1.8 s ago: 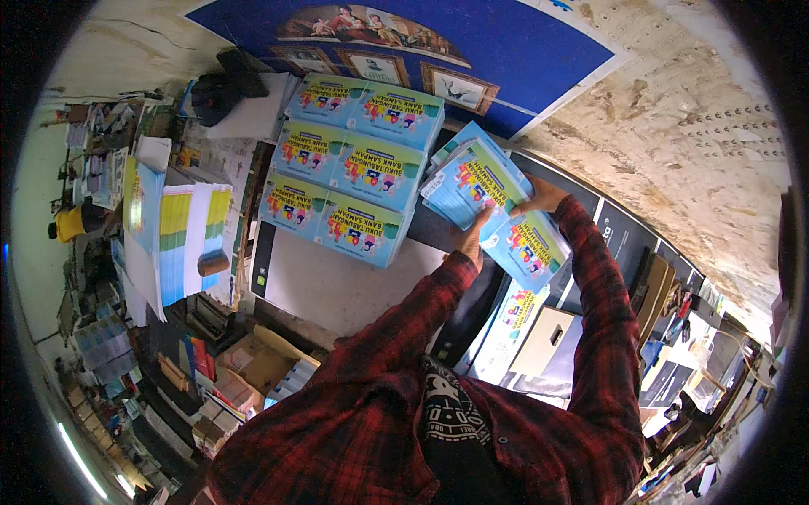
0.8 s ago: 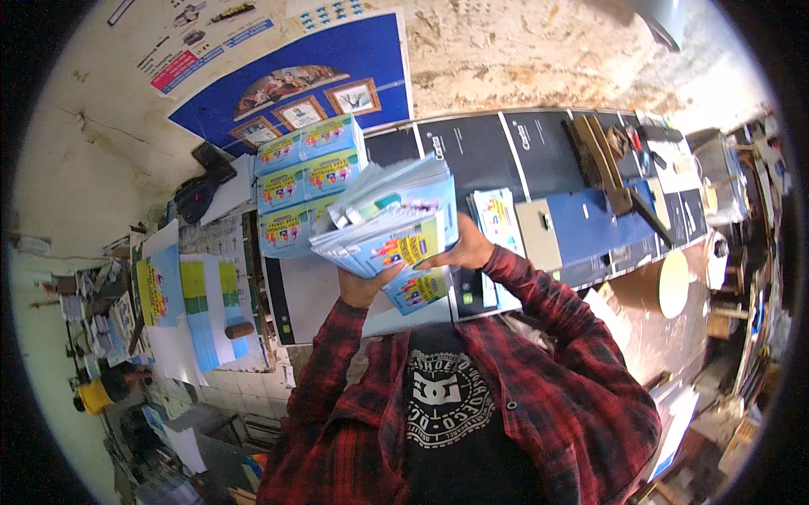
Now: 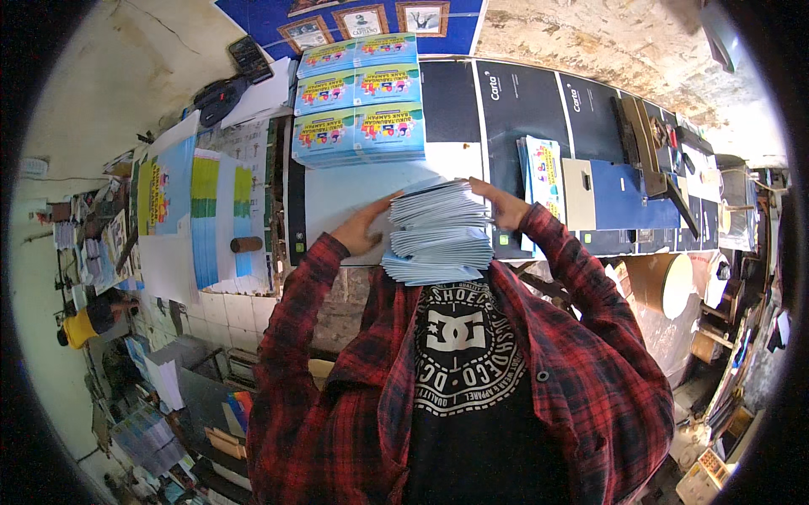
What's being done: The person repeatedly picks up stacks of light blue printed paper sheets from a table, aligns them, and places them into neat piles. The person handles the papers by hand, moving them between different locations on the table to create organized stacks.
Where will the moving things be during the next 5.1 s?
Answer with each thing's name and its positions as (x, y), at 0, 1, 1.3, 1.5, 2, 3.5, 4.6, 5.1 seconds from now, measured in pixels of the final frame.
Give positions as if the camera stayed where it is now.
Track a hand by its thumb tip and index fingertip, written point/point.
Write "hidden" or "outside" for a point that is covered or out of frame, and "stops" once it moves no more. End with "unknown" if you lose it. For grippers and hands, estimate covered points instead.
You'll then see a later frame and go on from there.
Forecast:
stack of light blue printed booklets: (439, 232) (444, 234) (442, 227) (442, 228) (436, 222) (400, 210) (422, 211) (420, 216)
left hand: (388, 235)/(398, 192) (411, 203)/(412, 188) (401, 210)/(400, 187) (401, 238)/(404, 195) (414, 233)/(403, 193) (420, 240)/(405, 215) (397, 234)/(392, 190) (413, 231)/(391, 190)
right hand: (479, 223)/(459, 183) (466, 208)/(451, 198) (466, 193)/(462, 181) (473, 213)/(457, 181) (458, 233)/(445, 191) (427, 230)/(422, 183) (450, 232)/(433, 171) (439, 225)/(445, 181)

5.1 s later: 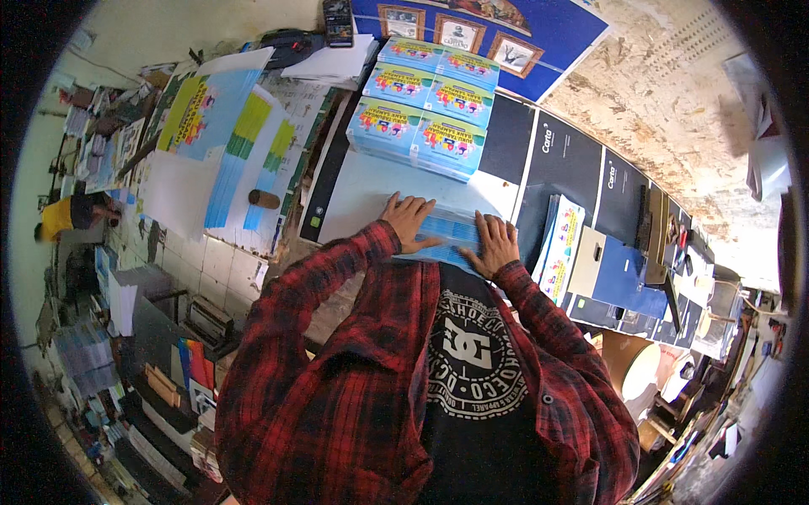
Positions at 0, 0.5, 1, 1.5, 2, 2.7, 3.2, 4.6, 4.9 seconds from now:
stack of light blue printed booklets: (449, 235) (448, 240) (446, 233) (446, 235) (446, 238) (445, 241) (447, 241) (559, 146) (543, 125)
left hand: (437, 246)/(430, 201) (407, 185)/(402, 194) (376, 176)/(393, 178) (370, 187)/(384, 186) (371, 230)/(391, 194) (398, 244)/(398, 205) (387, 239)/(391, 199) (516, 117)/(492, 122) (535, 106)/(522, 109)
right hand: (463, 249)/(483, 212) (515, 209)/(501, 221) (534, 225)/(514, 216) (528, 235)/(511, 222) (508, 261)/(514, 228) (486, 280)/(511, 234) (487, 277)/(512, 233) (598, 163)/(586, 164) (590, 147)/(580, 149)

